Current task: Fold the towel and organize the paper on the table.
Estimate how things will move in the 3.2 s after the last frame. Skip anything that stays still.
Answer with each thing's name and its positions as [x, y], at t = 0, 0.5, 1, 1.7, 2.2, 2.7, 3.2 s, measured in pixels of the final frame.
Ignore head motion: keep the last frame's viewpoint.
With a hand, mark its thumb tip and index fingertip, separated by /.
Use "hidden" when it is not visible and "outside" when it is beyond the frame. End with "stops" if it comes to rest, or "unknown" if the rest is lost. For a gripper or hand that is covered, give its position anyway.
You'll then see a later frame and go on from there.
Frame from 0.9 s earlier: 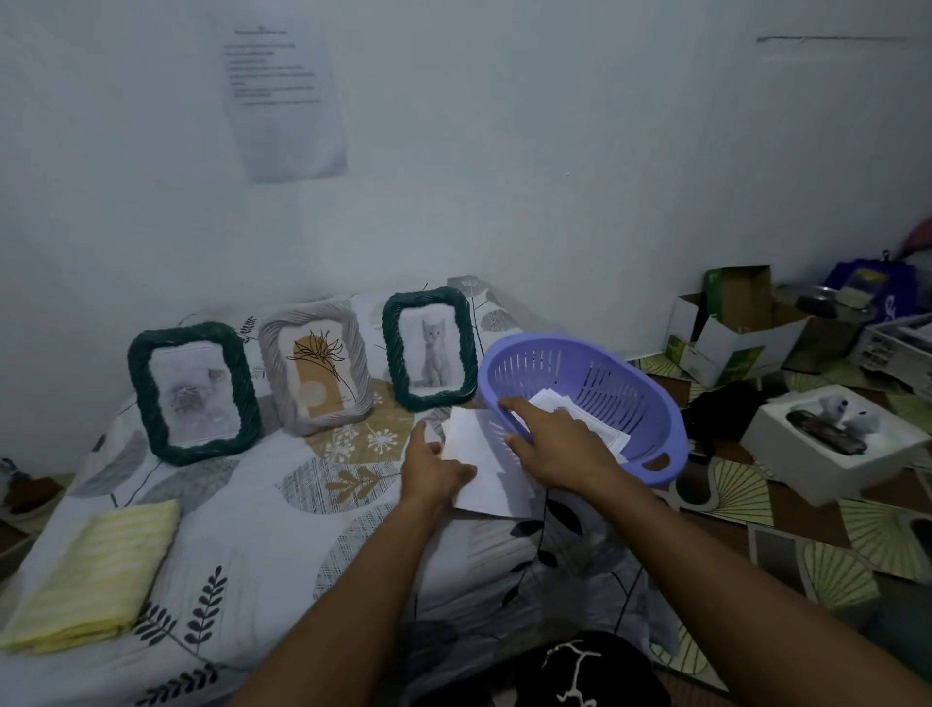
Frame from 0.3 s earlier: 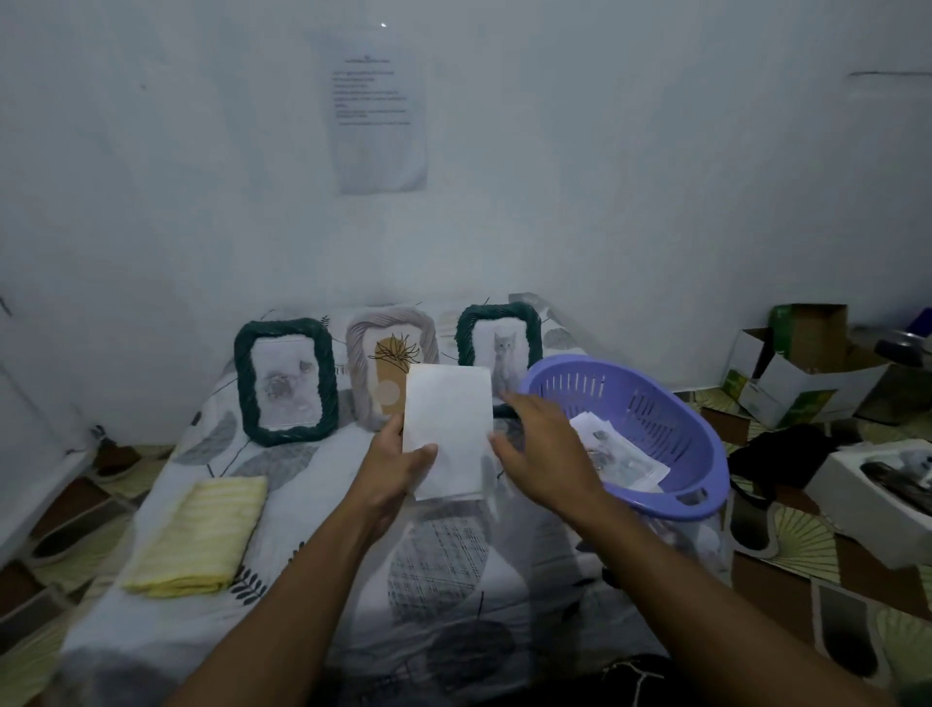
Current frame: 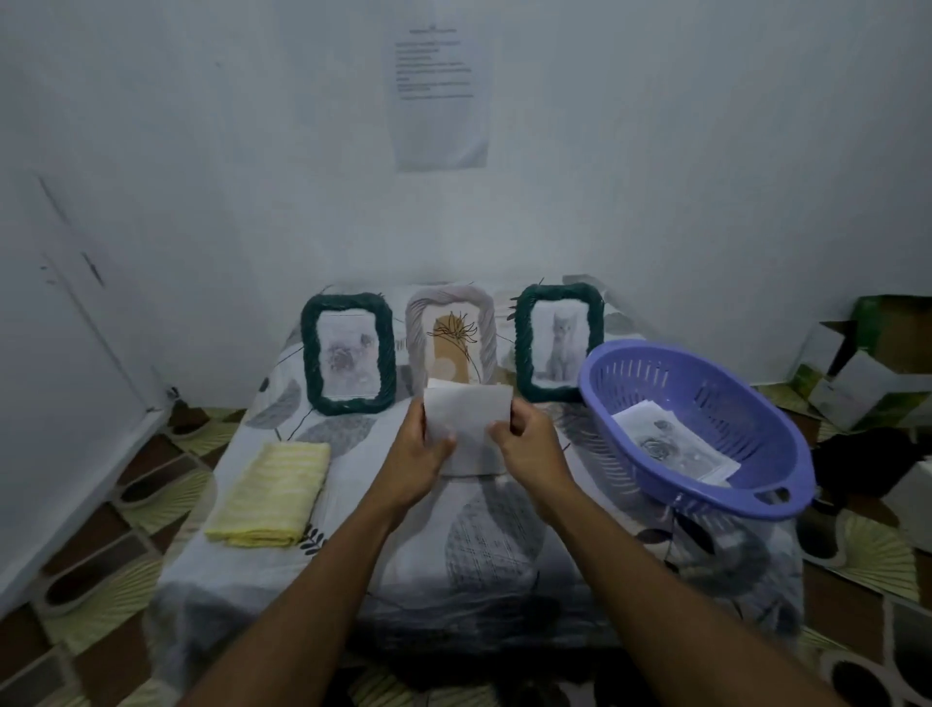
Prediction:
stack of white papers with rose print: [467, 427] [467, 422] [467, 417] [468, 428] [485, 422] [682, 400] [673, 438]
left hand: [460, 429]/[446, 395] [450, 427]/[448, 419] [446, 426]/[449, 410] [449, 427]/[450, 398] [467, 421]/[477, 407] [622, 412]/[603, 396] [626, 417]/[609, 386]
right hand: [495, 423]/[484, 399] [495, 420]/[484, 407] [484, 416]/[476, 407] [489, 417]/[482, 391] [507, 415]/[493, 408] [709, 390]/[693, 383] [701, 435]/[706, 435]

